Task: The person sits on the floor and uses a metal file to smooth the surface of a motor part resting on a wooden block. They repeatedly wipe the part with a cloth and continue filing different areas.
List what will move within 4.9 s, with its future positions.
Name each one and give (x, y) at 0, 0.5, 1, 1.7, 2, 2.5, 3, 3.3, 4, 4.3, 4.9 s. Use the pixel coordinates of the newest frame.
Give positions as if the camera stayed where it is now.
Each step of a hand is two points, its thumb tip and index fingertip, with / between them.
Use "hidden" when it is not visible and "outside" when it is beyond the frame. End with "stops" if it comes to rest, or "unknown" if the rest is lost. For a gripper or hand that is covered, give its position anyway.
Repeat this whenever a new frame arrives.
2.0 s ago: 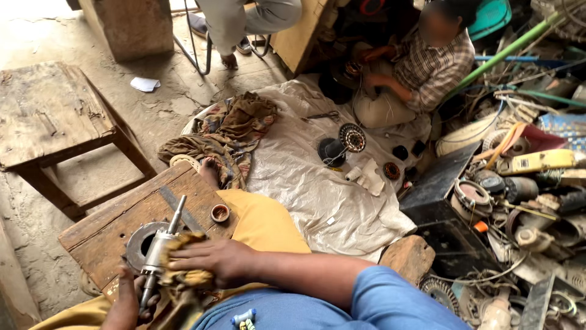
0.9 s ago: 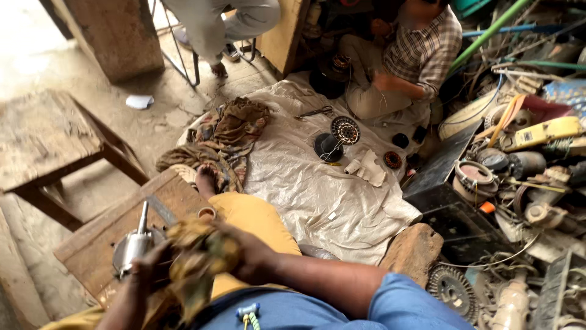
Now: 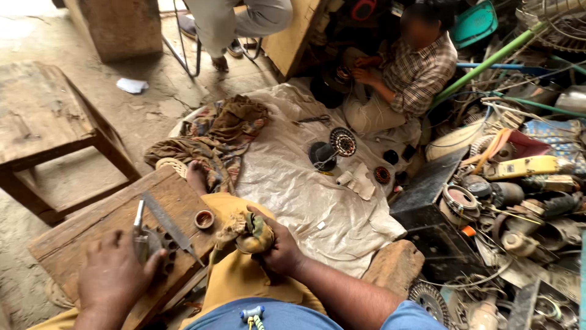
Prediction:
silver motor rotor with shaft: (139, 246) (132, 253) (154, 272) hidden hidden hidden (155, 268) (156, 266) (164, 276) (165, 267) (161, 240)
dirty yellow cloth: (245, 235) (237, 230) (210, 233) (123, 281) (122, 315) (152, 267) (181, 226) (221, 170) (192, 256) (199, 246) (172, 214)
left hand: (162, 256)/(125, 235) (147, 265)/(106, 266) (171, 287)/(156, 257) (169, 296)/(163, 269) outside/(171, 284) (174, 294)/(160, 261) (175, 286)/(152, 257) (176, 288)/(153, 269) (176, 298)/(162, 280) (169, 292)/(147, 262) (180, 256)/(143, 231)
right hand: (248, 247)/(249, 209) (243, 231)/(241, 198) (220, 242)/(205, 232) (125, 280)/(111, 271) (127, 319)/(116, 318) (146, 247)/(125, 243) (175, 198)/(160, 201) (214, 172)/(201, 171) (191, 253)/(183, 244) (203, 247)/(199, 237) (173, 210)/(160, 206)

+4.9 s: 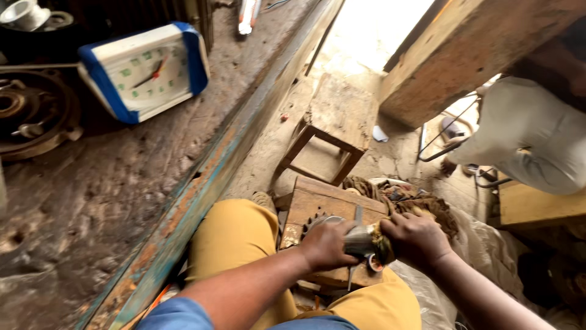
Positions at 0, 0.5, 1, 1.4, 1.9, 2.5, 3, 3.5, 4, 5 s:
silver motor rotor with shaft: (359, 241) (362, 262) (328, 221) (335, 225) (332, 268) (317, 221) (321, 223) (327, 226) (336, 226) (336, 226)
dirty yellow cloth: (385, 239) (384, 260) (513, 242) (434, 249) (368, 245) (391, 237) (362, 266) (378, 267) (343, 197) (297, 255)
flat metal file: (357, 223) (357, 223) (357, 223) (357, 223) (357, 223) (357, 223) (357, 223) (357, 223) (357, 223) (342, 233)
left hand: (360, 262)/(356, 225) (366, 283)/(363, 272) (341, 236)/(331, 217) (348, 240)/(341, 232) (348, 271)/(361, 262) (322, 239)/(309, 215) (320, 240)/(325, 209) (324, 241)/(326, 217) (339, 198)/(345, 189) (310, 243)/(292, 236)
right hand: (387, 238)/(387, 229) (386, 261)/(384, 247) (506, 230)/(503, 213) (473, 244)/(435, 225) (379, 231)/(371, 223) (405, 217)/(393, 218) (367, 250)/(359, 250) (390, 254)/(376, 250) (384, 213)/(361, 200) (332, 259)/(346, 240)

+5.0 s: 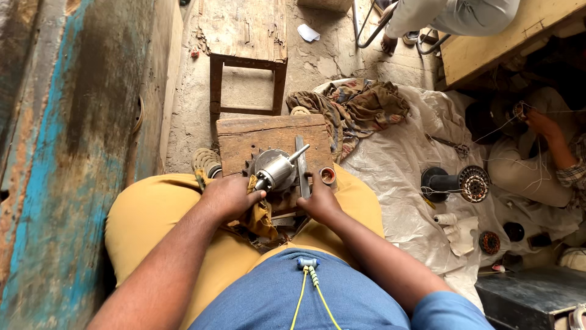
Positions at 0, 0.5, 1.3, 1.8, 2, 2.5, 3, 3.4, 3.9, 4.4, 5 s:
silver motor rotor with shaft: (277, 171) (277, 171) (272, 167) (270, 164) (269, 165) (269, 160) (269, 156) (269, 154) (270, 158) stops
dirty yellow cloth: (256, 213) (220, 178) (261, 214) (267, 212) (270, 213) (273, 212) (254, 212) (237, 171) (211, 179) stops
flat metal file: (302, 170) (339, 202) (313, 172) (305, 174) (298, 177) (289, 169) (310, 170) (313, 164) (295, 165) (278, 140) (281, 137)
left hand: (265, 196)/(246, 196) (229, 147)/(209, 155) (273, 195)/(250, 187) (265, 189)/(251, 191) (266, 186)/(255, 189) (269, 184)/(270, 196) (262, 168)/(256, 196) (265, 182)/(231, 160) (273, 187)/(249, 169) stops
right hand: (301, 199)/(308, 175) (349, 229)/(341, 200) (319, 202)/(322, 179) (319, 212)/(319, 185) (314, 214)/(312, 185) (310, 201)/(306, 177) (321, 202)/(321, 180) (328, 195)/(320, 183) (311, 191)/(304, 170) (292, 167)/(288, 149) (290, 160)/(288, 141)

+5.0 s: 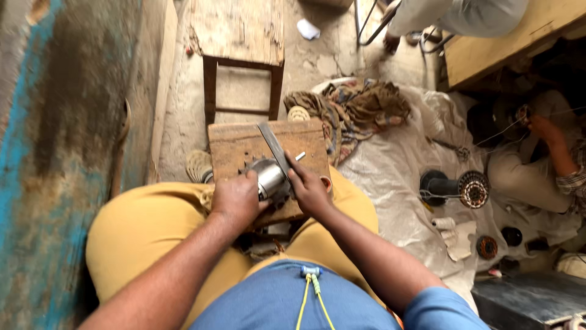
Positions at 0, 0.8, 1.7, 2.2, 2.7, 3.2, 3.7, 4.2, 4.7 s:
silver motor rotor with shaft: (268, 180) (276, 189) (276, 187) (278, 184) stops
dirty yellow cloth: (207, 198) (218, 200) stops
flat metal file: (277, 154) (286, 179) (281, 170) (278, 164) (277, 157) (279, 162) (278, 165) (275, 180) (278, 159)
left hand: (267, 205)/(248, 183) (273, 209)/(258, 183) (276, 211)/(260, 180) (278, 207)/(259, 168) (276, 209)/(257, 167) (276, 209)/(257, 168) (275, 208)/(258, 174) stops
right hand: (287, 173)/(286, 153) (297, 206)/(291, 180) (293, 201)/(287, 177) (293, 193)/(286, 171) (287, 180)/(281, 160) (295, 194)/(290, 174) (290, 197)/(286, 173) (287, 200)/(280, 175) (289, 187)/(284, 165)

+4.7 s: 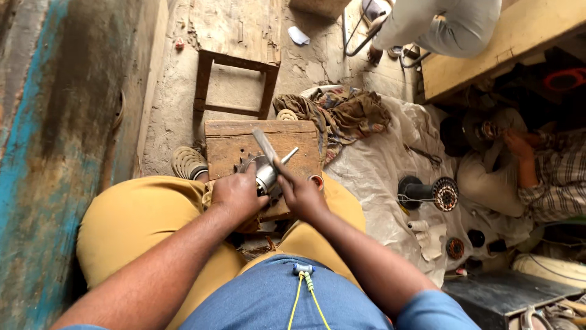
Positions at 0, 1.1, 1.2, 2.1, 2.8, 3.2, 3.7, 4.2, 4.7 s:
dirty yellow cloth: (208, 195) (251, 226) (251, 225) (248, 223) (248, 223) (254, 221) stops
flat metal file: (271, 154) (268, 174) (269, 176) (274, 182) (272, 163) (275, 184) (274, 184) (272, 178) (271, 175)
left hand: (268, 203)/(250, 170) (269, 201)/(254, 174) (269, 202)/(253, 176) (267, 202)/(253, 171) (268, 202)/(246, 158) (270, 202)/(242, 168) stops
right hand: (280, 183)/(277, 161) (279, 202)/(274, 177) (280, 200)/(275, 176) (285, 208)/(278, 185) (281, 190)/(276, 167) (286, 211)/(279, 187) (289, 216)/(281, 191) (284, 207)/(277, 182) (284, 204)/(277, 181)

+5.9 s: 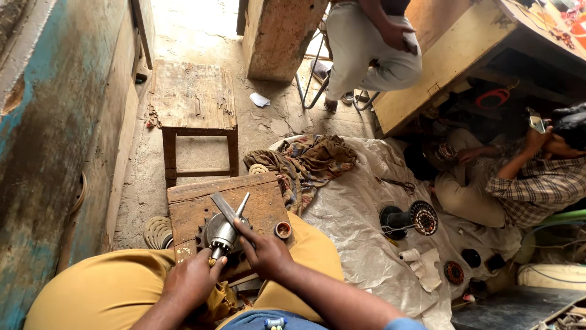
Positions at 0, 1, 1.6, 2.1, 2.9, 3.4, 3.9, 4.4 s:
flat metal file: (231, 217) (235, 231) (231, 237) (223, 217) (235, 226) (227, 213) (223, 204) (220, 202)
right hand: (243, 240)/(235, 218) (249, 259)/(240, 235) (246, 260)/(235, 237) (234, 242)/(226, 221) (247, 250)/(239, 228) (238, 239)/(231, 217) (232, 227)/(225, 207) (232, 226)/(226, 206)

